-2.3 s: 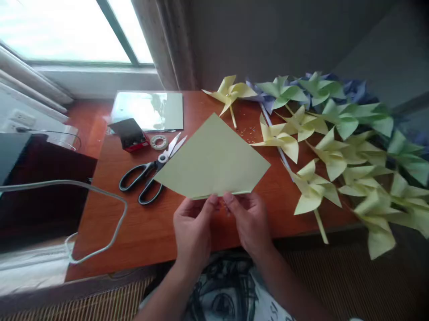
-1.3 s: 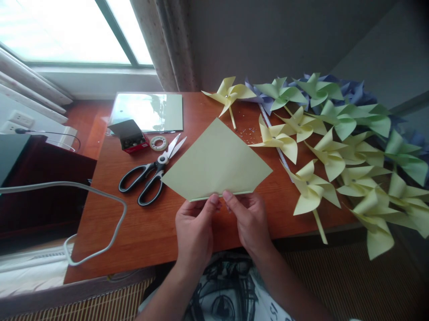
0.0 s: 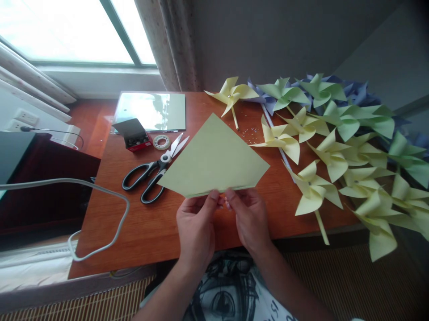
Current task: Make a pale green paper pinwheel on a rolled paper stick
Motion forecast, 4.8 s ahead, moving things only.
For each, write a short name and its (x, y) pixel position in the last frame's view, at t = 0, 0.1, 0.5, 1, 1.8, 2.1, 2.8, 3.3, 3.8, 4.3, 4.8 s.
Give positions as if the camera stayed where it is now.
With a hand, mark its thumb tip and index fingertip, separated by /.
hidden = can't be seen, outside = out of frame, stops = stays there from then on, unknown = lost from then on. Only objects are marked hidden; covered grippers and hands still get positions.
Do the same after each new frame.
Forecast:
pale green paper for the stick: (214, 161) (216, 161) (212, 165) (207, 165) (212, 163) (210, 164) (208, 163) (212, 161) (213, 162) (226, 157) (224, 159)
left hand: (221, 192)/(213, 192) (220, 191)/(213, 194) (221, 192)/(211, 189) (215, 189)/(207, 189) (214, 189)/(209, 189) (213, 189)/(207, 189) (214, 190)/(206, 187) (214, 188)/(208, 186) (219, 189)/(211, 187) (194, 185)/(197, 187) (217, 189)/(212, 187)
right hand: (227, 191)/(226, 191) (227, 191)/(226, 190) (226, 190)/(226, 190) (222, 200)/(221, 206) (228, 192)/(223, 191) (230, 192)/(222, 191) (223, 191)/(223, 190) (245, 185)/(249, 190) (225, 190)/(226, 188) (236, 182)/(238, 188) (232, 184)/(234, 191)

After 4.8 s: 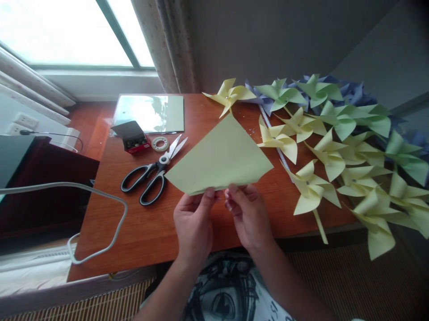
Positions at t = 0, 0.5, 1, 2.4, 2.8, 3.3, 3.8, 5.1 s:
left hand: (215, 189)/(210, 188) (215, 188)/(209, 188) (211, 188)/(205, 193) (218, 190)/(212, 190) (216, 188)/(207, 188) (214, 186)/(206, 187) (214, 185)/(208, 189) (210, 181)/(203, 184)

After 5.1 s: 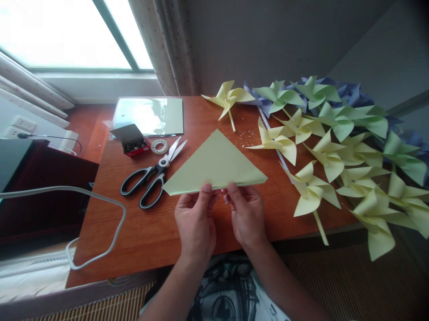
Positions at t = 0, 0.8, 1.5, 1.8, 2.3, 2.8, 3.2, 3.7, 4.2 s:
pale green paper for the stick: (215, 168) (221, 170) (222, 171) (222, 171) (219, 170) (225, 171) (224, 171) stops
left hand: (211, 184)/(204, 187) (218, 191)/(211, 187) (215, 188)/(208, 188) (216, 188)/(209, 187) (216, 186)/(205, 184) (199, 184)/(194, 189) (190, 182)/(184, 188) (213, 186)/(207, 183) (218, 186)/(210, 185)
right hand: (228, 186)/(229, 188) (237, 181)/(238, 184) (234, 183)/(233, 187) (236, 184)/(234, 189) (233, 185)/(234, 186) (237, 183)/(239, 187) (237, 181)/(236, 187) (238, 178)/(237, 187) (232, 181)/(232, 186)

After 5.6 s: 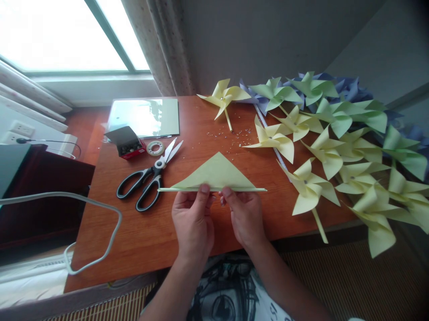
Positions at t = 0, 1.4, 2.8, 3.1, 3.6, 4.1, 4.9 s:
pale green paper for the stick: (216, 177) (212, 176) (210, 176) (209, 177) (206, 178) (205, 181) (205, 184)
right hand: (222, 188)/(225, 188) (221, 191)/(211, 187) (223, 191)/(216, 190) (223, 189)/(216, 187) (224, 190)/(219, 189) (224, 191)/(220, 192) (223, 192)/(223, 178)

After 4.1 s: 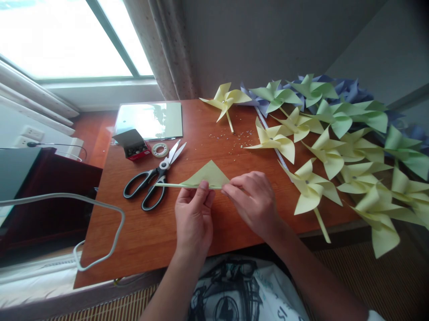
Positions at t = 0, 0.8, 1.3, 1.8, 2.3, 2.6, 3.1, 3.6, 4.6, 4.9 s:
pale green paper for the stick: (208, 180) (208, 184) (211, 187) (211, 188) (204, 187) (204, 186) (201, 189) (201, 187) (202, 189) (219, 186)
left hand: (209, 181)/(200, 181) (207, 180)/(200, 183) (214, 182)/(204, 187) (216, 190)/(209, 184) (212, 187)/(203, 183) (214, 192)/(206, 184) (212, 190)/(201, 191) (213, 194)/(203, 186) (216, 198)/(206, 193) (230, 201)/(216, 188)
right hand: (226, 191)/(222, 191) (225, 192)/(226, 178) (225, 194)/(224, 198) (221, 200)/(221, 198) (222, 197)/(220, 200) (221, 196)/(220, 195) (218, 202)/(220, 200) (220, 196)/(219, 200) (211, 209)/(207, 217) (227, 188)/(224, 187)

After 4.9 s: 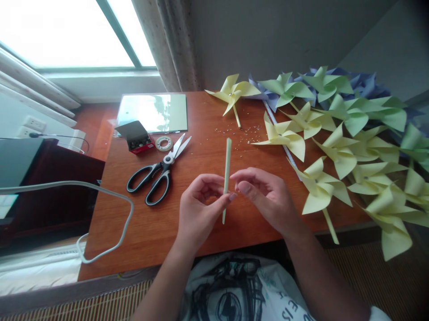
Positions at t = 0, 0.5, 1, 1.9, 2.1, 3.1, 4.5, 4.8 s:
pale green paper for the stick: (227, 183) (237, 183) (237, 186) (230, 187) (224, 186) (196, 174) (211, 175) (220, 177)
small roll of tape: (164, 143) (164, 143) (164, 143) (164, 143) (164, 143) (161, 145) (233, 189) (241, 189)
left hand: (239, 198)/(224, 184) (232, 192)/(233, 185) (237, 205)/(234, 200) (226, 199)/(227, 209) (222, 198)/(224, 207) (198, 186)/(206, 191) (213, 184)/(218, 187) (221, 189)/(225, 194)
right hand: (236, 185)/(232, 184) (230, 189)/(233, 183) (230, 195)/(234, 185) (227, 198)/(220, 183) (222, 197)/(214, 178) (156, 152)/(164, 151) (241, 203)/(236, 197) (245, 203)/(242, 194)

